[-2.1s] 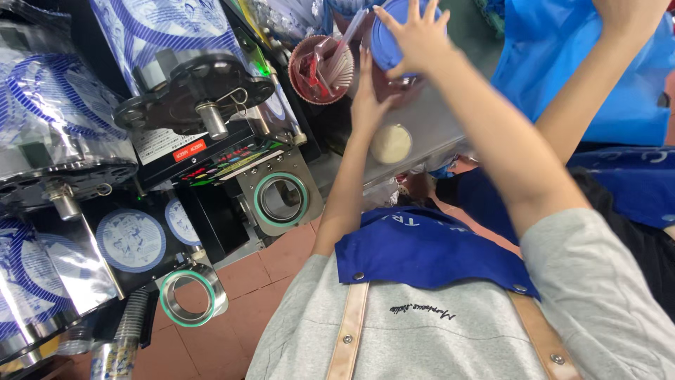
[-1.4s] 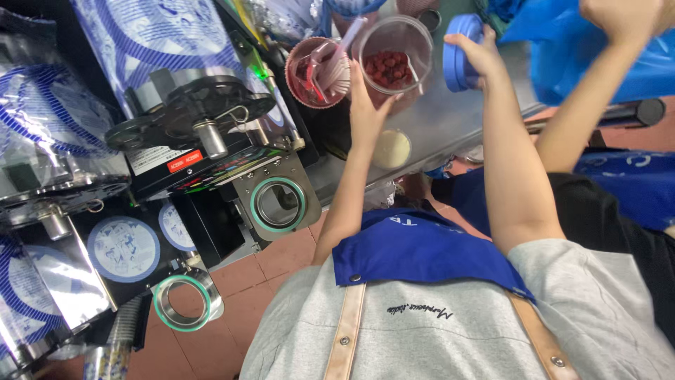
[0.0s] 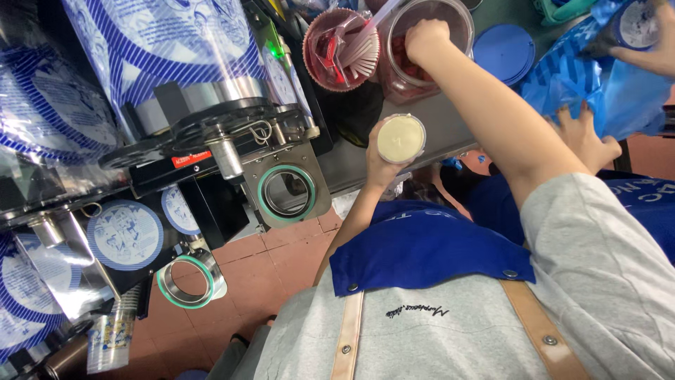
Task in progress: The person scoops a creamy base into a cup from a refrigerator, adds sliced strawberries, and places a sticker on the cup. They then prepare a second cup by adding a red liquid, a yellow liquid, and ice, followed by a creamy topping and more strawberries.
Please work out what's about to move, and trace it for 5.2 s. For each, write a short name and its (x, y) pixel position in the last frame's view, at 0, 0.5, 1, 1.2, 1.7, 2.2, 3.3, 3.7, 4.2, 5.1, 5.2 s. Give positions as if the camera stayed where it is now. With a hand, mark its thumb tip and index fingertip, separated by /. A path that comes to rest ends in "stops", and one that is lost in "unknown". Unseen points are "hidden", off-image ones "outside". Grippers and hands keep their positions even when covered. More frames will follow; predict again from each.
cup of cream-topped drink: (401, 139) (397, 112) (398, 92) (398, 92) (401, 91) (389, 63) (392, 70) (394, 69) (398, 98) (397, 131) (394, 150)
metal tongs: hidden (449, 25) (444, 89) (448, 83) (466, 75) (484, 35) (460, 35) (457, 28) hidden hidden hidden
larger strawberry piece: hidden hidden (401, 105) (400, 100) (402, 99) (383, 68) (388, 81) (390, 80) (398, 108) (402, 139) (402, 157)
smaller strawberry piece: hidden hidden (398, 80) (401, 73) (386, 85) (371, 38) (373, 51) (376, 50) (385, 83) (387, 130) (382, 148)
left hand: (419, 156)/(387, 119) (416, 132)/(381, 92) (420, 114)/(381, 69) (419, 113)/(379, 69) (422, 113)/(381, 66) (418, 128)/(372, 23) (428, 138)/(368, 25) (430, 137)/(374, 26) (429, 148)/(382, 57) (437, 143)/(386, 114) (432, 160)/(376, 134)
right hand: (413, 41)/(414, 37) (458, 33)/(475, 21) (456, 98)/(469, 77) (466, 98)/(483, 74) (488, 90)/(501, 61) (506, 49)/(511, 28) (475, 50)/(488, 39) (470, 45)/(487, 32) (418, 17)/(420, 13) (527, 71)/(552, 21) (514, 62)/(512, 28)

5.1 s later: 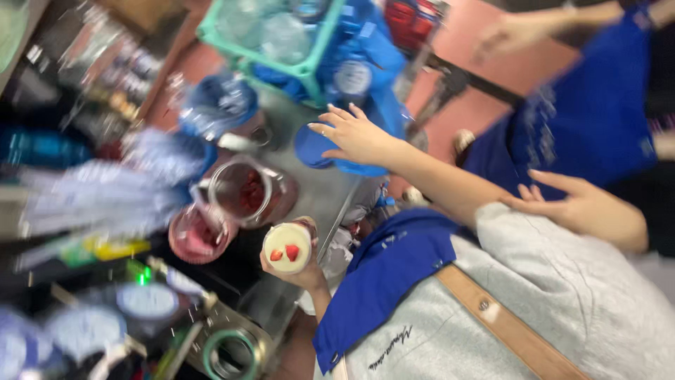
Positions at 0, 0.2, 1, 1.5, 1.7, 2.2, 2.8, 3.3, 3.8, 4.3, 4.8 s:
cup of cream-topped drink: (288, 247) (289, 265) outside outside outside outside outside outside outside outside outside
larger strawberry piece: (292, 252) (296, 267) outside outside outside outside outside outside outside outside outside
smaller strawberry piece: (276, 254) (277, 273) outside outside outside outside outside outside outside outside outside
left hand: (319, 236)/(268, 244) (319, 253)/(266, 266) outside outside outside outside outside outside outside outside outside
right hand: (328, 158)/(314, 127) (283, 184)/(264, 171) outside outside outside outside outside outside outside outside outside

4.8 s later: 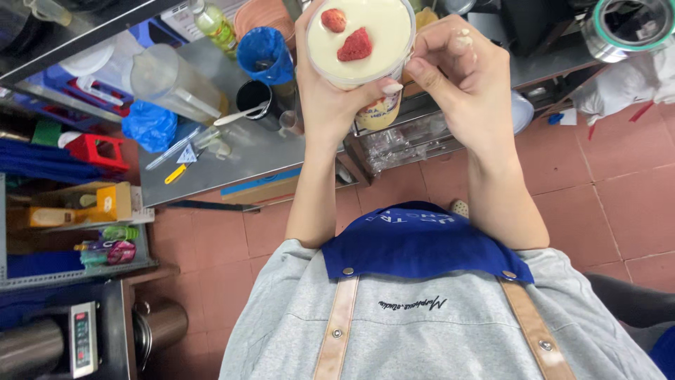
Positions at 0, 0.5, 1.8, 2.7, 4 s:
cup of cream-topped drink: (363, 53) (379, 37) (382, 47) (382, 38) (378, 62)
larger strawberry piece: (355, 45) (369, 33) (378, 46) (380, 40) (371, 67)
smaller strawberry piece: (333, 20) (348, 5) (351, 23) (349, 14) (349, 39)
white label sticker: (386, 78) (398, 71) (410, 80) (430, 73) (413, 109)
left hand: (398, 86)/(331, 10) (417, 96)/outside (404, 91)/(356, 13) (406, 90)/outside (392, 115)/(362, 23)
right hand: (409, 60)/(414, 55) (419, 44)/(437, 34) (425, 59)/(442, 58) (406, 94)/(447, 67) (407, 109)/(431, 90)

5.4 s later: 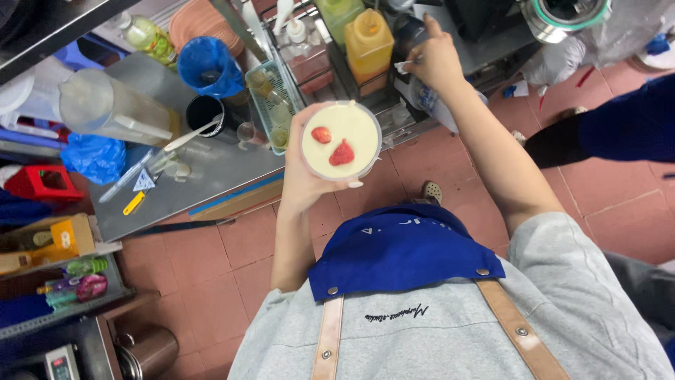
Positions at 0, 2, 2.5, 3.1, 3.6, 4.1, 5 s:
cup of cream-topped drink: (341, 142) (213, 162) (198, 150) stops
larger strawberry piece: (342, 154) (217, 161) (196, 150) stops
smaller strawberry piece: (321, 135) (206, 167) (185, 156) stops
white label sticker: (404, 68) hidden outside (510, 36) (479, 46) (546, 71) (548, 37)
stack of printed clear cups: (411, 34) hidden outside (489, 3) outside outside hidden
printed clear plastic cup: hidden hidden hidden hidden hidden (524, 26) outside
left hand: (357, 184)/(323, 109) (229, 162)/(195, 163) (273, 131)/(262, 122) outside outside outside outside
right hand: (412, 70)/(414, 60) (445, 28)/(444, 18) outside (508, 42)/(523, 25) (479, 46)/(487, 42) (537, 66)/(550, 52) (540, 35)/(540, 41)

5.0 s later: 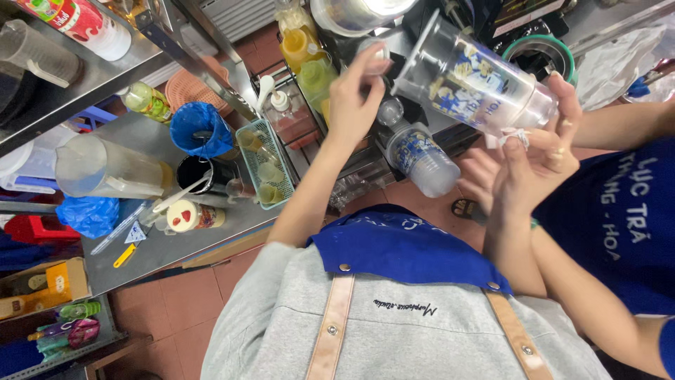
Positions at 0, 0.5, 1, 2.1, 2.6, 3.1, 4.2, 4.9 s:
white label sticker: (512, 137) (444, 176) (314, 177) (64, 277) outside outside (114, 270) hidden
printed clear plastic cup: (475, 82) (409, 111) (292, 177) (67, 283) (4, 193) outside (112, 263) (12, 205)
left hand: (380, 79)/(377, 46) (396, 111)/(392, 55) (310, 198)/(296, 135) (35, 313)/(84, 236) outside/(15, 151) outside (104, 289)/(112, 245) (47, 222)/outside
right hand: (503, 136)/(505, 139) (439, 183)/(447, 176) (324, 181)/(331, 145) unknown

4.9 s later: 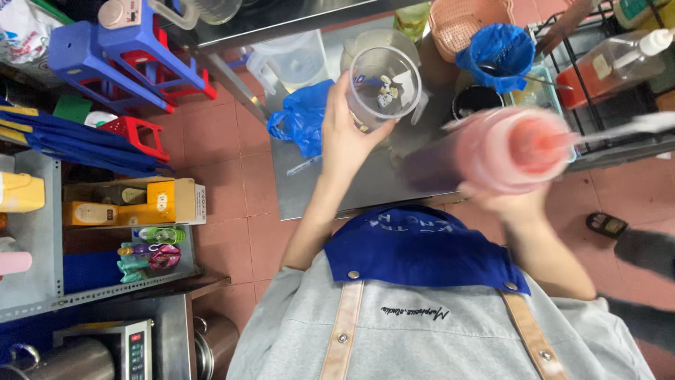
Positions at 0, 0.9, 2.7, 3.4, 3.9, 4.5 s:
larger strawberry piece: (475, 156) (475, 156) (475, 156) (475, 156) (475, 156) (459, 158)
white label sticker: hidden hidden hidden (442, 102) (577, 178) hidden
printed clear plastic cup: (382, 89) (405, 79) (357, 116) (440, 118) (577, 167) (649, 222)
squeeze bottle of red syrup: (494, 151) (453, 53) (526, 48) (437, 54) (462, 53) (462, 53)
left hand: (399, 122)/(353, 69) (414, 120)/(380, 52) (274, 76)/(297, 66) (429, 125)/(424, 78) (621, 196)/(628, 111) (638, 277)/(642, 174)
right hand: (448, 177)/(487, 119) (500, 21)/outside (535, 47)/(599, 25) (416, 70)/(445, 39) (598, 121)/(589, 115) (436, 173)/(471, 130)

